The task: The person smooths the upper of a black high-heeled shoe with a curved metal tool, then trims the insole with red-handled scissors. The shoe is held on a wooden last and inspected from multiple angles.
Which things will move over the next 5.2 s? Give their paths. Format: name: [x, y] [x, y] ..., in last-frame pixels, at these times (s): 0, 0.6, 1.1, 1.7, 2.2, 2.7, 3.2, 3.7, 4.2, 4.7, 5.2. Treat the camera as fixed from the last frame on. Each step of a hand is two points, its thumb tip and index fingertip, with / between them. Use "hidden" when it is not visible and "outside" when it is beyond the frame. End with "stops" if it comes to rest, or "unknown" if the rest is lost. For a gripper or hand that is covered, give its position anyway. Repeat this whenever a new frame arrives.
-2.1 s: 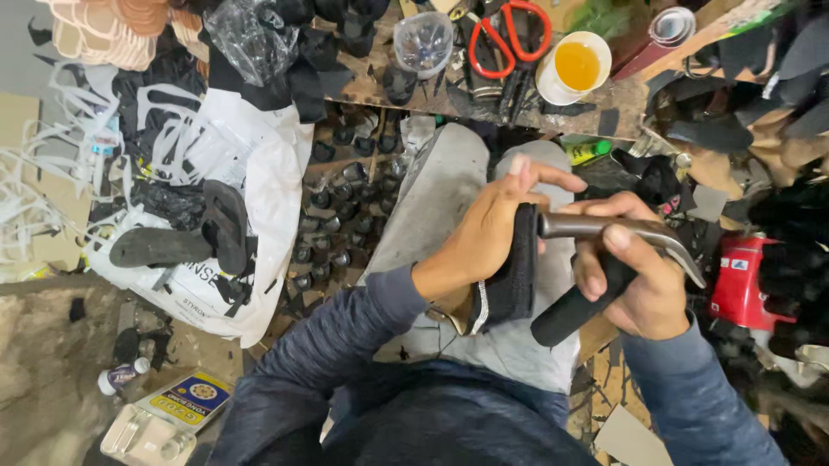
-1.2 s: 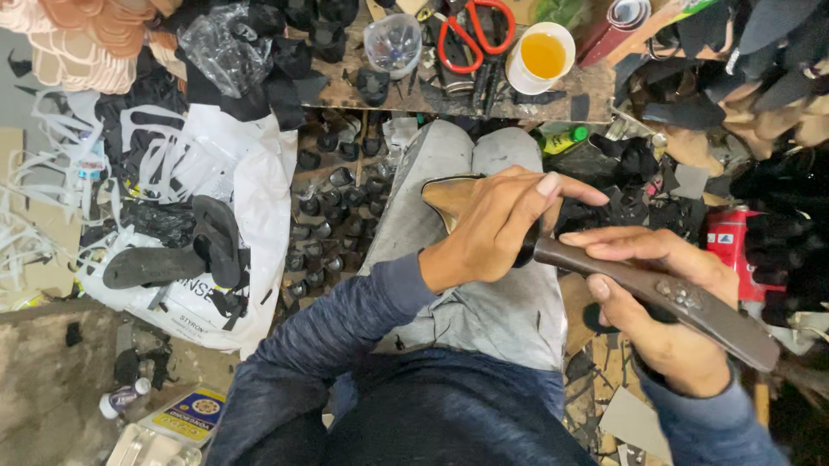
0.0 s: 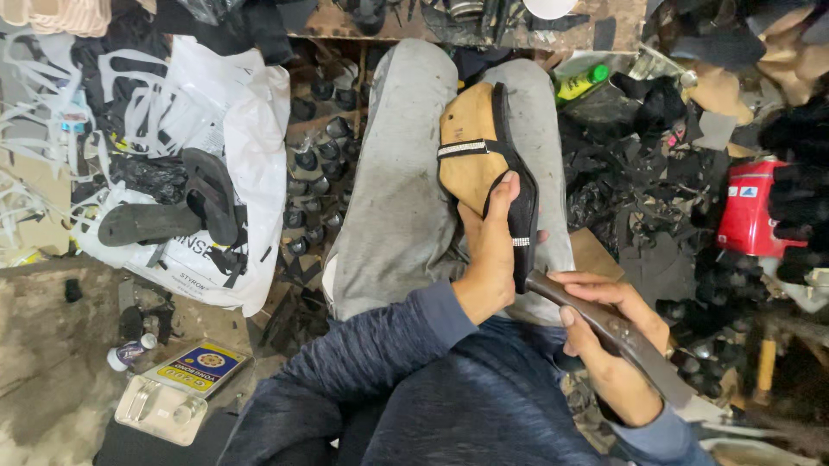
black pointed shoe with rhinestone straps: [516, 207] [527, 210] [522, 199] [518, 215] [508, 213] [504, 226] [505, 227] [504, 216] [502, 217] [506, 220] [511, 214]
wooden shoe last: [470, 149] [482, 154] [483, 147] [491, 157] [481, 160] [485, 169] [490, 169] [491, 164] stops
curved metal hammer with black handle: [611, 334] [618, 311] [608, 289] [617, 239] [594, 265] [591, 274] [594, 258] [599, 219] [589, 209] [594, 194] [598, 185]
left hand: [510, 178]/[495, 182] [521, 196]/[494, 185] [520, 201]/[497, 188] [517, 219]/[496, 197] [496, 226]/[479, 194] [500, 235]/[476, 200] [500, 233]/[477, 199] [500, 227]/[475, 189] [496, 231]/[475, 193] [501, 229]/[481, 192] [505, 227]/[490, 194]
right hand: [565, 313]/[572, 296] [575, 290]/[579, 274] [575, 268]/[578, 254] [593, 220]/[580, 210] [561, 250]/[566, 239] [570, 267]/[564, 252] [559, 248]/[562, 236] [554, 215]/[556, 203] [548, 199]/[550, 186] [552, 186]/[554, 171] [563, 160]/[561, 154]

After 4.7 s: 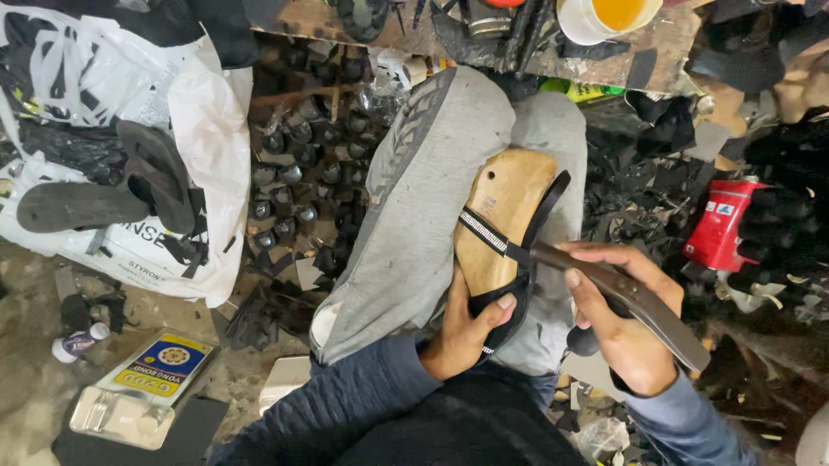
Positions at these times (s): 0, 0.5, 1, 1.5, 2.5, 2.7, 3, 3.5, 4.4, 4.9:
black pointed shoe with rhinestone straps: [513, 282] [519, 276] [504, 290] [506, 288] [518, 264] [518, 230] [525, 200] [514, 193] [514, 196] [513, 185]
wooden shoe last: [501, 217] [502, 218] [490, 227] [494, 231] [464, 194] [466, 113] [471, 207] [469, 199] [485, 204] [490, 210]
curved metal hammer with black handle: [619, 295] [624, 281] [630, 306] [629, 300] [583, 323] [624, 296] [698, 257] [688, 278] [597, 178] outside
left hand: [509, 298]/[486, 240] [514, 296]/[497, 246] [500, 306]/[484, 251] [503, 308]/[480, 254] [481, 326]/[502, 258] [459, 285]/[405, 136] [454, 149]/[403, 96] [446, 169]/[407, 110] [481, 210]/[429, 117] [472, 208]/[417, 117]
right hand: [574, 274]/[578, 256] [591, 251]/[587, 237] [573, 298]/[564, 286] [554, 300]/[551, 290] [554, 320]/[564, 293] [556, 307]/[586, 251] [651, 236]/[659, 227] [625, 255]/[631, 228] [501, 201]/[498, 165] outside/[740, 378]

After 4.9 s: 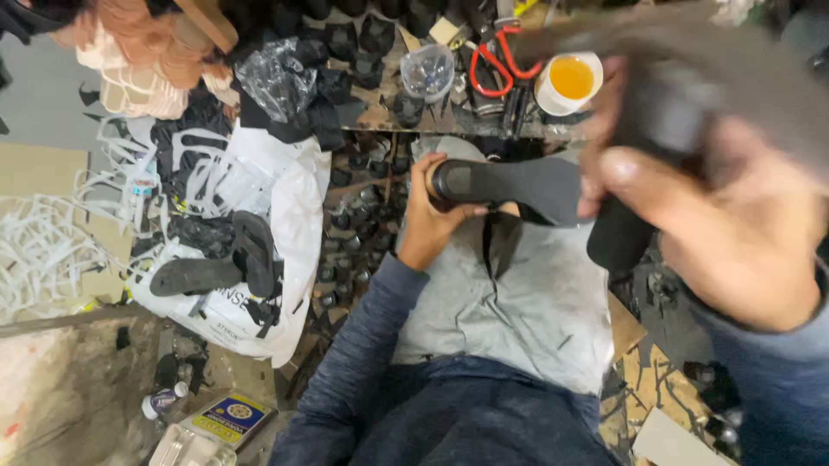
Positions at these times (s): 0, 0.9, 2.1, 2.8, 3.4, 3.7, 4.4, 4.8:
black pointed shoe with rhinestone straps: [516, 186] [509, 178] [513, 185] [529, 186] [512, 193] [534, 193] [525, 214] [536, 230]
wooden shoe last: [503, 207] [504, 198] [509, 204] [522, 204] [485, 171] [479, 168] [463, 184] [468, 184]
curved metal hammer with black handle: [667, 110] [679, 271] [746, 270] [758, 279] [641, 232] [527, 216] [575, 339] [575, 339]
left hand: [489, 206]/[445, 148] [475, 170]/[439, 140] [461, 176]/[433, 145] [490, 204]/[459, 141] [487, 215]/[455, 154] [483, 210]/[453, 153] [456, 233]/[450, 183] [436, 172]/[429, 138]
right hand: [606, 195]/[604, 168] [592, 272]/[589, 253] [648, 259]/[619, 264] [672, 279]/[651, 257] [577, 247]/[570, 235] [512, 241]/[518, 215] [611, 277]/[609, 266] [606, 116]/[608, 89]

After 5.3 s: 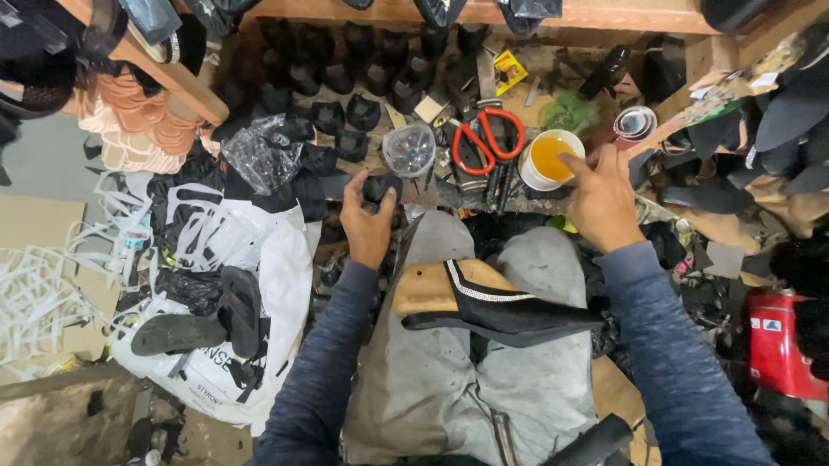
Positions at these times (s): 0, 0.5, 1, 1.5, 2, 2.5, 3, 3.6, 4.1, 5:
black pointed shoe with rhinestone straps: [505, 311] [505, 311] [505, 311] [505, 311] [505, 311] [505, 311] [505, 311] [505, 311] [491, 311] [528, 294]
wooden shoe last: [438, 287] [438, 287] [438, 287] [438, 287] [438, 287] [438, 287] [438, 287] [438, 287] [441, 287] [432, 257]
black block heel: [381, 189] [384, 235] [464, 284] [480, 326] [475, 332] [469, 317] [453, 305] [441, 272] [573, 279] [479, 271]
left hand: [401, 163]/[363, 133] [362, 241]/[369, 210] [437, 299]/[441, 245] [482, 397]/[464, 292] [474, 401]/[461, 299] [471, 380]/[458, 286] [462, 361]/[438, 277] [426, 317]/[411, 271] [430, 338]/[420, 291] [462, 308]/[458, 237]
right hand: [580, 186]/[558, 148] [582, 180]/[567, 172] [602, 323]/[587, 270] [648, 454]/[534, 324] [605, 436]/[518, 317] [580, 442]/[510, 336] [540, 410]/[501, 321] [509, 326]/[558, 252] [573, 322]/[608, 240] [477, 301]/[543, 216]

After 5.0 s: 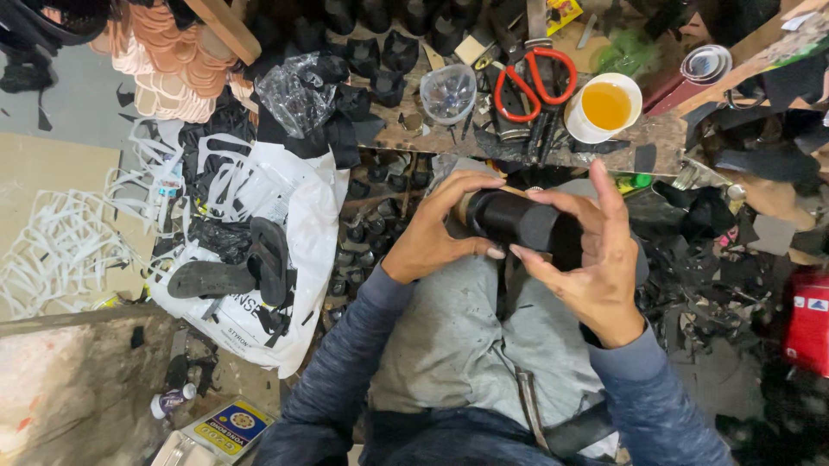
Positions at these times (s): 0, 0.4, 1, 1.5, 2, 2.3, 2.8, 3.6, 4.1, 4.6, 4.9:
black pointed shoe with rhinestone straps: [570, 246] [557, 244] [557, 241] [586, 247] [594, 243] [565, 240] [575, 240] [562, 236] [579, 242] [557, 241] [572, 237]
wooden shoe last: [469, 205] [460, 207] [467, 200] [475, 204] [478, 199] [489, 209] [557, 264] [568, 272] [575, 277] [560, 277] [558, 273]
curved metal hammer with black handle: [557, 430] [557, 430] [557, 430] [557, 430] [557, 430] [557, 430] [561, 444] [627, 260] [771, 302] [678, 219] [666, 175]
black block heel: [518, 221] [506, 221] [499, 223] [494, 235] [509, 220] [483, 225] [500, 224] [495, 223] [497, 222] [477, 222] [475, 217]
left hand: [497, 258]/[499, 183] [494, 257]/[495, 187] [492, 261]/[491, 182] [483, 265]/[482, 191] [488, 250]/[480, 176] [488, 260]/[477, 182] [501, 258]/[506, 201] [508, 255]/[511, 199] [509, 251]/[511, 195] [494, 252]/[493, 196] [499, 240]/[542, 207]
right hand: [514, 251]/[598, 157] [506, 251]/[583, 160] [504, 253]/[566, 166] [501, 268]/[560, 178] [499, 252]/[566, 141] [597, 350]/[649, 272] [595, 456]/[554, 375] [577, 289]/[580, 284] [683, 330]/[671, 305] [641, 251]/[632, 253] [666, 193]/[705, 167]

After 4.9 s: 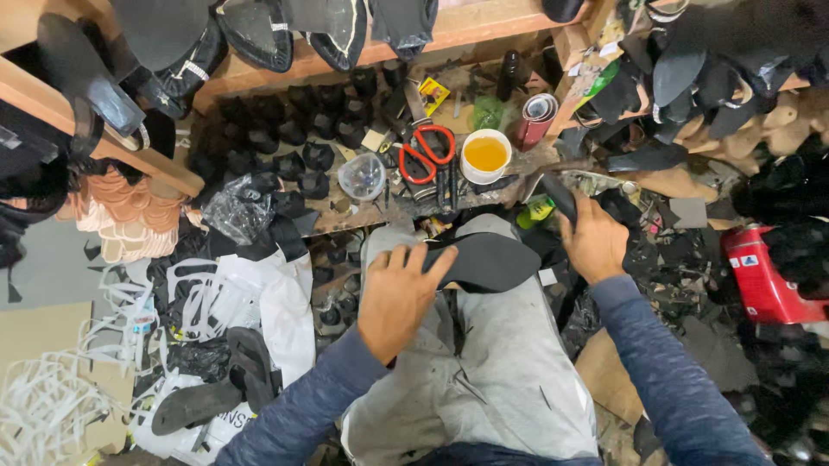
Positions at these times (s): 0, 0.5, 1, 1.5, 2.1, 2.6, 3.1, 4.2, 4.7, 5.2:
black pointed shoe with rhinestone straps: [479, 261] [463, 232] [375, 212] [341, 228] [300, 230] [280, 201] [360, 221] [526, 198] [570, 294] [560, 364]
wooden shoe last: [453, 287] [447, 281] [439, 274] [433, 297] [435, 330] [464, 326] hidden [426, 386] [426, 386] hidden
black block heel: [403, 268] [399, 263] [409, 328] [391, 333] [380, 355] hidden hidden [489, 339] hidden hidden
left hand: [428, 281]/[450, 244] [409, 285]/[416, 216] [426, 306]/[389, 253] [427, 330]/[391, 267] [369, 328]/[331, 261] [296, 272]/[351, 230] [370, 308]/[399, 234] [414, 342]/[380, 308] [444, 375]/[410, 345] [422, 370]/[389, 342]
right hand: [554, 206]/[572, 179] [541, 224]/[541, 196] [460, 313]/[498, 257] [465, 346]/[500, 266] [471, 385]/[512, 259] [499, 346]/[506, 261] [442, 336]/[484, 228] [484, 364]/[477, 242] [524, 332]/[496, 230] [535, 333]/[535, 226]

